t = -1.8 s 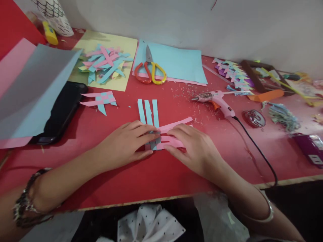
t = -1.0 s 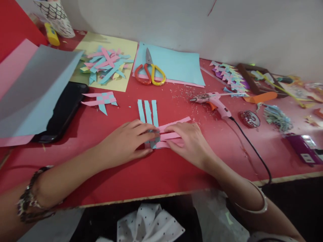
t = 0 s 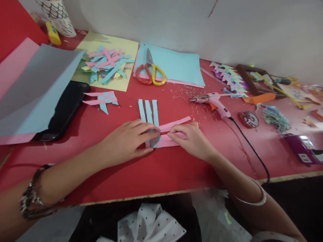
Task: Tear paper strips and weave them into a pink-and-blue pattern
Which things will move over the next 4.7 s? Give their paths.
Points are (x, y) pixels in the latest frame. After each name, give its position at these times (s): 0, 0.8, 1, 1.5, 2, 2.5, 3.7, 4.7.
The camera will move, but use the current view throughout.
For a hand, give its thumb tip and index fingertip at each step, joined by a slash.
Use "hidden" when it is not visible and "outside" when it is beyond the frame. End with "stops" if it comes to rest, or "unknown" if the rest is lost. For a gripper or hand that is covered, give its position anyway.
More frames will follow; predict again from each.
left hand: (153, 147)/(160, 137) (152, 147)/(159, 134) (151, 147)/(155, 134) (151, 147)/(150, 138) (151, 147)/(149, 140) (151, 146)/(148, 140) (151, 143)/(148, 143) (150, 143)/(147, 142)
right hand: (169, 133)/(172, 141) (170, 134)/(169, 139) (166, 136)/(166, 140) (166, 140)/(165, 140) (168, 132)/(167, 135) (175, 132)/(173, 132) (166, 127)/(173, 137) (166, 132)/(166, 138)

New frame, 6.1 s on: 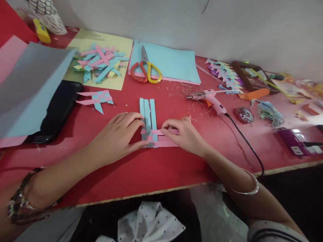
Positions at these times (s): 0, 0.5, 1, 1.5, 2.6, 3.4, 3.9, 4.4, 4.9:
left hand: (150, 143)/(142, 131) (146, 140)/(141, 136) (147, 141)/(145, 128) (146, 141)/(139, 134) (145, 140)/(142, 135) (144, 147)/(145, 133) (146, 145)/(144, 133) (145, 145)/(146, 135) (146, 148)/(145, 135)
right hand: (162, 129)/(163, 135) (159, 130)/(161, 136) (159, 130)/(160, 135) (160, 129)/(160, 134) (151, 151)/(151, 129) (147, 146)/(149, 133) (154, 150)/(150, 136) (158, 150)/(151, 136) (156, 148)/(153, 140)

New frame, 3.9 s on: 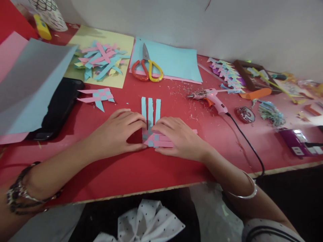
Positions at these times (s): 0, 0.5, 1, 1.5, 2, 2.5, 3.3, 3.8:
left hand: (146, 144)/(145, 132) (146, 144)/(147, 134) (147, 147)/(145, 133) (145, 141)/(144, 135) (146, 145)/(143, 137) (146, 142)/(143, 137) (146, 141)/(143, 139) (145, 138)/(142, 140)
right hand: (155, 148)/(151, 134) (158, 148)/(152, 134) (157, 146)/(153, 138) (152, 148)/(151, 136) (152, 143)/(152, 139) (154, 138)/(154, 142) (153, 142)/(154, 146) (153, 141)/(155, 145)

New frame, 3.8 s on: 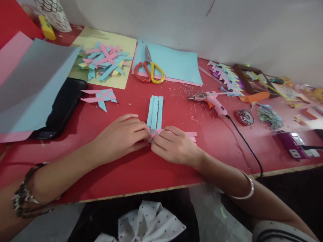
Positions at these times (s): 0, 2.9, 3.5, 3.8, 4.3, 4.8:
right hand: (155, 141)/(156, 146) (181, 143)/(176, 138) (175, 144)/(173, 133) (184, 142)/(177, 138) (184, 129)/(177, 130) (215, 110)/(214, 110)

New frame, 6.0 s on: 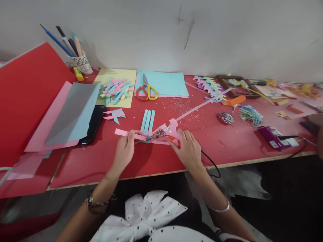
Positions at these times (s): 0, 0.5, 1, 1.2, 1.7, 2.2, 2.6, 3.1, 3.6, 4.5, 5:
pink and blue paper strip weave: (147, 133) (148, 134) (150, 134) (150, 135) (150, 135) (151, 135) (150, 135) (151, 135) (151, 135) (153, 135) (153, 137)
pink hot glue gun: (171, 131) (172, 131) (179, 132) (183, 133) (195, 134) (203, 134) (197, 134) (198, 134) (213, 126) (194, 116) (194, 116)
left hand: (135, 129)/(143, 136) (136, 129)/(143, 136) (137, 130)/(145, 137) (138, 130)/(145, 138) (138, 130)/(144, 137) (137, 130)/(143, 136) (137, 131)/(143, 135) (137, 131)/(144, 136) (137, 131)/(143, 135) (144, 138)/(147, 135) (143, 148)/(146, 143)
right hand: (171, 139)/(175, 131) (175, 138)/(176, 131) (186, 139)/(184, 133) (191, 140)/(188, 135) (202, 142)/(199, 136) (212, 142)/(207, 136) (196, 144)/(202, 135) (202, 144)/(201, 136) (207, 138)/(213, 128) (169, 136)/(166, 134) (181, 139)/(175, 138)

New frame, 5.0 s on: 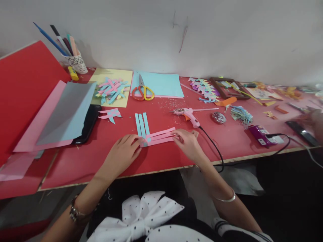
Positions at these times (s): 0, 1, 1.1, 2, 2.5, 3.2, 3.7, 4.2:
pink and blue paper strip weave: (149, 136) (147, 138) (147, 138) (147, 138) (147, 139) (144, 138) (141, 134) (141, 133)
left hand: (138, 146)/(142, 142) (143, 159)/(147, 150) (144, 159)/(147, 150) (142, 159)/(144, 148) (141, 159)/(144, 150) (138, 144)/(139, 139) (162, 138)/(160, 136) (165, 137)/(167, 136)
right hand: (175, 137)/(171, 137) (150, 162)/(151, 147) (153, 159)/(155, 145) (173, 148)/(176, 138) (164, 152)/(165, 142) (192, 122)/(195, 118) (193, 123)/(192, 122) (193, 122)/(191, 121)

